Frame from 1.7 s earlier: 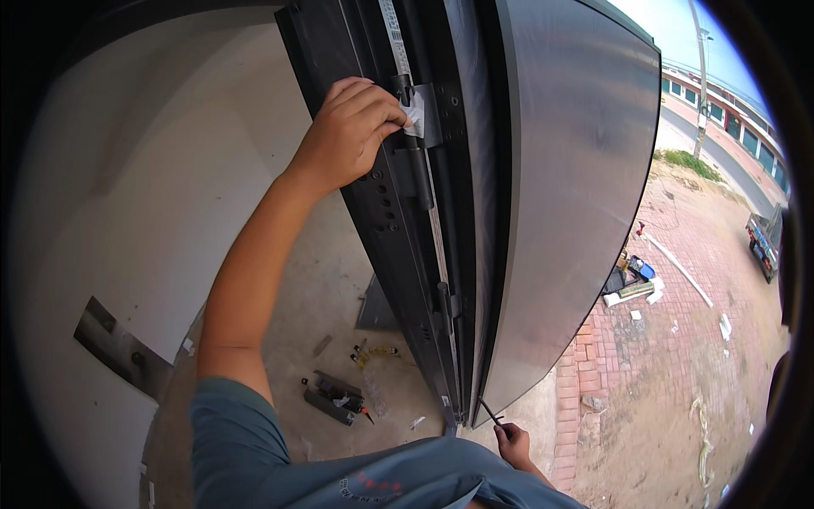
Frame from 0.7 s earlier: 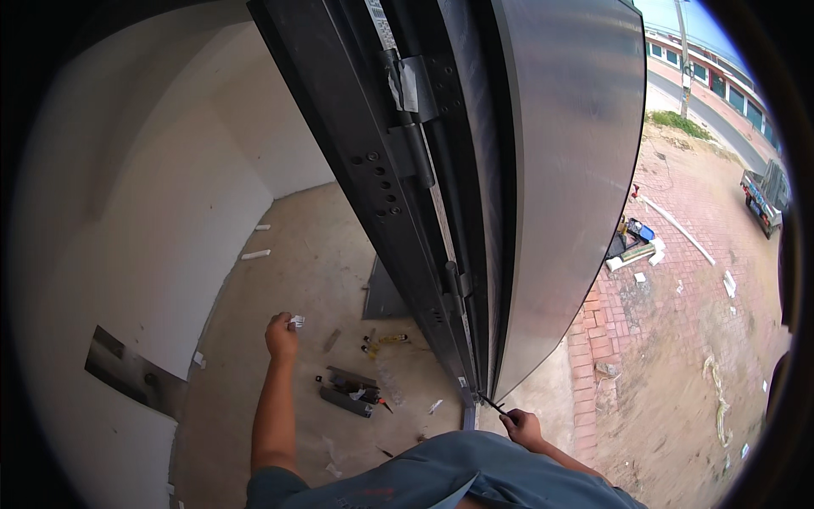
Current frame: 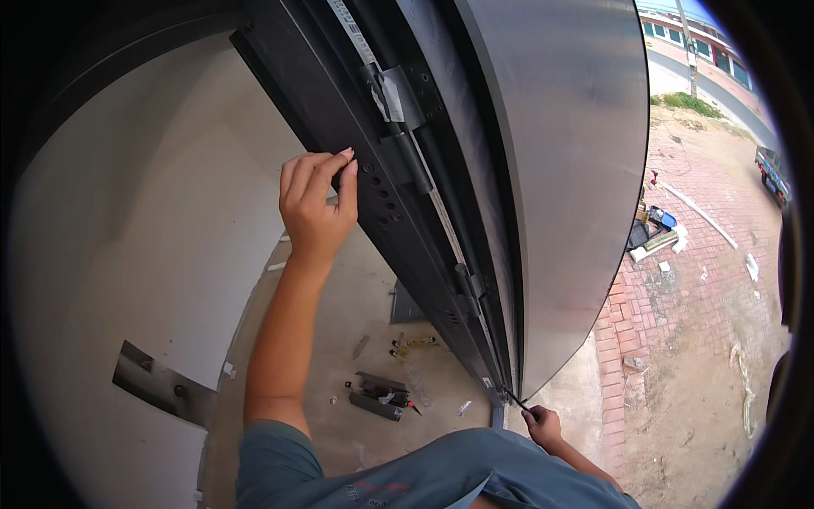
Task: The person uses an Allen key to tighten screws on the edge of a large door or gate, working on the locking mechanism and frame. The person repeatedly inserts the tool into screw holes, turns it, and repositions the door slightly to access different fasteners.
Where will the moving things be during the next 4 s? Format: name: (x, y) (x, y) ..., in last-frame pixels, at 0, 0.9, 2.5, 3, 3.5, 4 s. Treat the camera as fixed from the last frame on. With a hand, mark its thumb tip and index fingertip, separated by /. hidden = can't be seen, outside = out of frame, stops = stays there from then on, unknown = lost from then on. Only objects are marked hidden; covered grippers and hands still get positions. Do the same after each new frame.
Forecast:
long black Allen key: (519, 403) (534, 400) (543, 403) stops
left hand: (350, 165)/(349, 156) (388, 132)/(374, 111) (383, 106)/(353, 92) (386, 110)/(358, 98) (383, 112)/(359, 101) (388, 120)/(363, 102)
right hand: (524, 414)/(529, 416) (537, 410)/(541, 416) (544, 409)/(546, 417) (546, 412)/(548, 420) stops

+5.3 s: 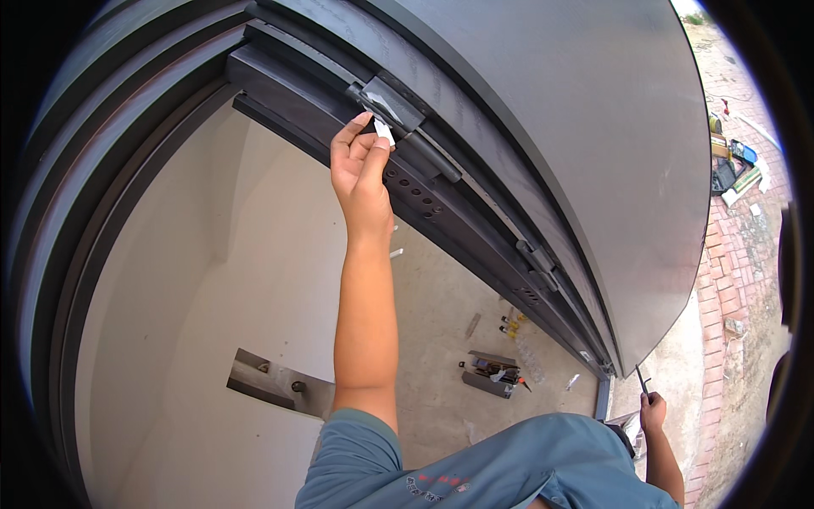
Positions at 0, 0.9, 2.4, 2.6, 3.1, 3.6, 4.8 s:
long black Allen key: (644, 384) (640, 381) (645, 385) (643, 383) (582, 376) (576, 384) (587, 391)
left hand: (385, 139)/(370, 117) (462, 339)/(461, 339) (445, 368)/(440, 364) (460, 364)/(457, 362) (544, 373)/(548, 366) (555, 363)/(567, 368) (581, 384)/(580, 386)
right hand: (644, 395)/(645, 403) (641, 392)/(645, 399) (646, 396)/(649, 403) (644, 395)/(647, 401) (588, 388)/(594, 394) (578, 398)/(581, 394) (588, 398)/(589, 393)

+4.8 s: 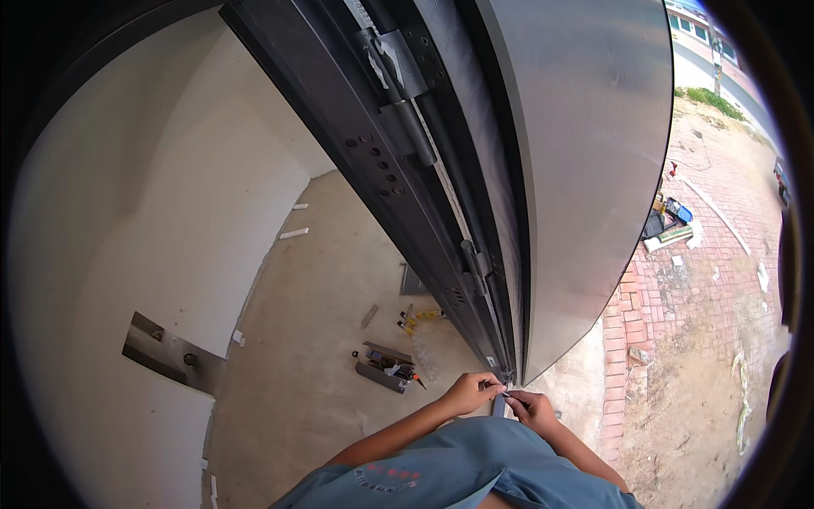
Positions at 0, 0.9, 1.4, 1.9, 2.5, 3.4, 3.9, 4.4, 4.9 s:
long black Allen key: (507, 396) (500, 385) (544, 370) (530, 291) (454, 103) (413, 77) (405, 83) (407, 96) (399, 80)
second black Allen key: (488, 384) (458, 380) (488, 374) (401, 265) (342, 216) hidden hidden hidden hidden
left hand: (503, 389)/(500, 390) (473, 375)/(474, 381) (502, 372)/(501, 380) (411, 263)/(407, 256) (386, 165)/(359, 146) (397, 154)/(365, 140) (389, 147)/(360, 145) (381, 150)/(360, 154) (383, 147)/(364, 141)
right hand: (508, 403)/(508, 397) (513, 388)/(513, 388) (526, 372)/(523, 376) (484, 298)/(489, 314) (408, 120)/(428, 142) (388, 116)/(415, 130) (379, 127)/(407, 140) (379, 129)/(401, 144) (376, 124)/(399, 132)

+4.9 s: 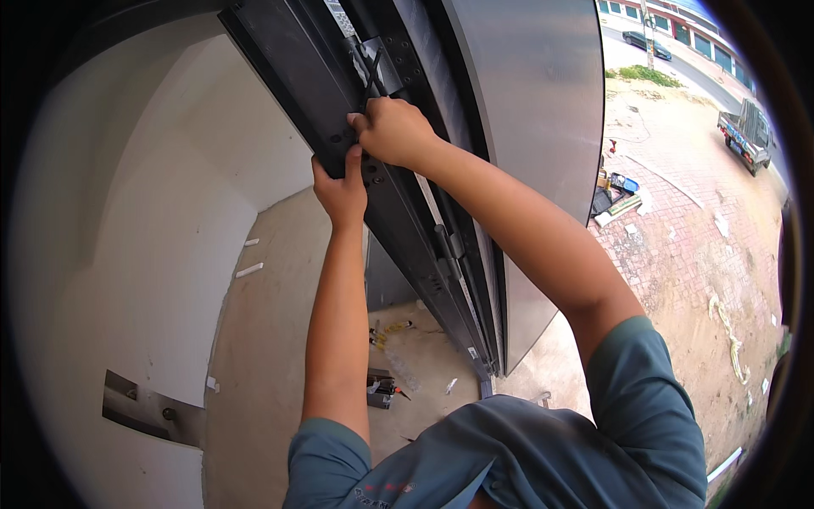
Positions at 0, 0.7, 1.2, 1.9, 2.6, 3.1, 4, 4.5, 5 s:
long black Allen key: (370, 84) (339, 76) (335, 119) (417, 118) (408, 147) (402, 144) (413, 133) (411, 144) (405, 153)
left hand: (359, 145)/(336, 145) (355, 143)/(342, 141) (362, 142)/(352, 141) (369, 142)/(353, 143) (370, 141)/(349, 142) (373, 141)/(355, 139) (373, 137)/(359, 143) stops
right hand: (352, 124)/(370, 131) (346, 112)/(359, 109) (314, 99)/(329, 97) (428, 106)/(430, 119) (446, 151)/(428, 161) (429, 97)/(422, 120) (437, 129)/(426, 142) (436, 150)/(418, 165) (427, 174)/(439, 180)

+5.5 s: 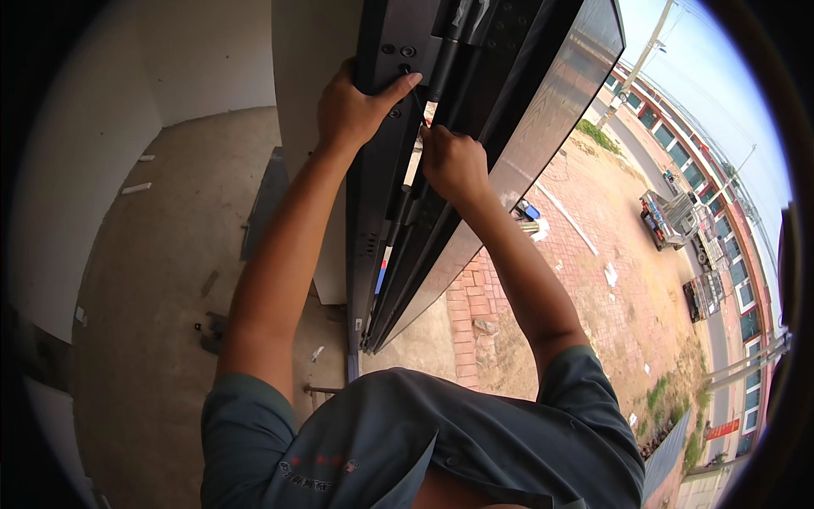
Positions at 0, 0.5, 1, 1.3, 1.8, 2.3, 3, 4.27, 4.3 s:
long black Allen key: (420, 107) (420, 111) (425, 111) (426, 103) (433, 99) (436, 101) (441, 96) (421, 82) (421, 82)
left hand: (417, 81)/(379, 73) (415, 81)/(378, 75) (421, 77)/(384, 78) (421, 76)/(383, 69) (422, 79)/(379, 68) (417, 76)/(375, 74) (421, 78)/(374, 73) (396, 67)/(366, 75) (394, 67)/(365, 75)
right hand: (424, 131)/(436, 147) (420, 145)/(436, 146) (419, 140)/(424, 151) (434, 116)/(424, 142) (443, 109)/(439, 141) (449, 133)/(454, 138) (458, 117)/(457, 111) (429, 98)/(434, 89) (427, 99)/(433, 90)

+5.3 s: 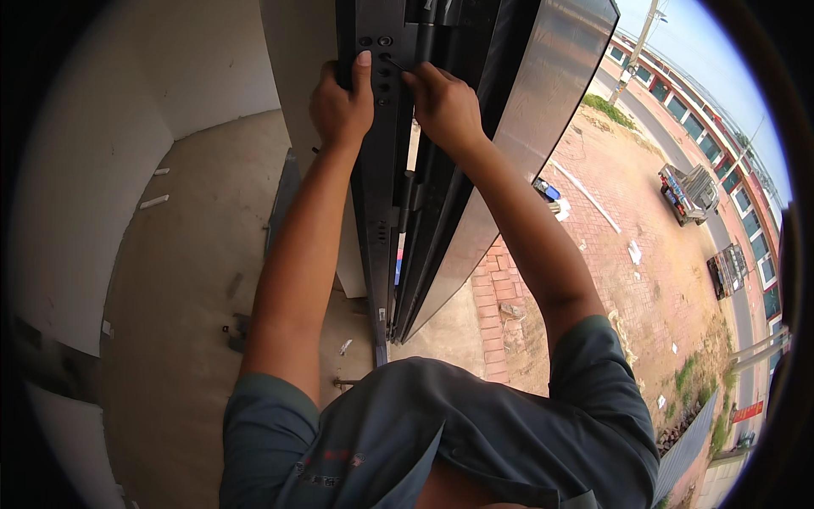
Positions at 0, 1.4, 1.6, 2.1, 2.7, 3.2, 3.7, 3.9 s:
long black Allen key: (398, 67) (401, 36) (408, 62) (403, 104) (399, 98) (396, 108) (419, 94) (428, 88)
left hand: (370, 55)/(350, 69) (356, 59)/(349, 70) (355, 58)/(351, 70) (405, 85)/(352, 68) (401, 82)/(350, 70) (399, 80)/(351, 69) (402, 79)/(351, 72) (404, 75)/(355, 73)
right hand: (406, 77)/(416, 78) (405, 43)/(413, 30) (413, 68)/(407, 60) (405, 114)/(405, 116) (396, 102)/(402, 111) (393, 121)/(404, 132) (437, 106)/(445, 111) (444, 97)/(453, 100)

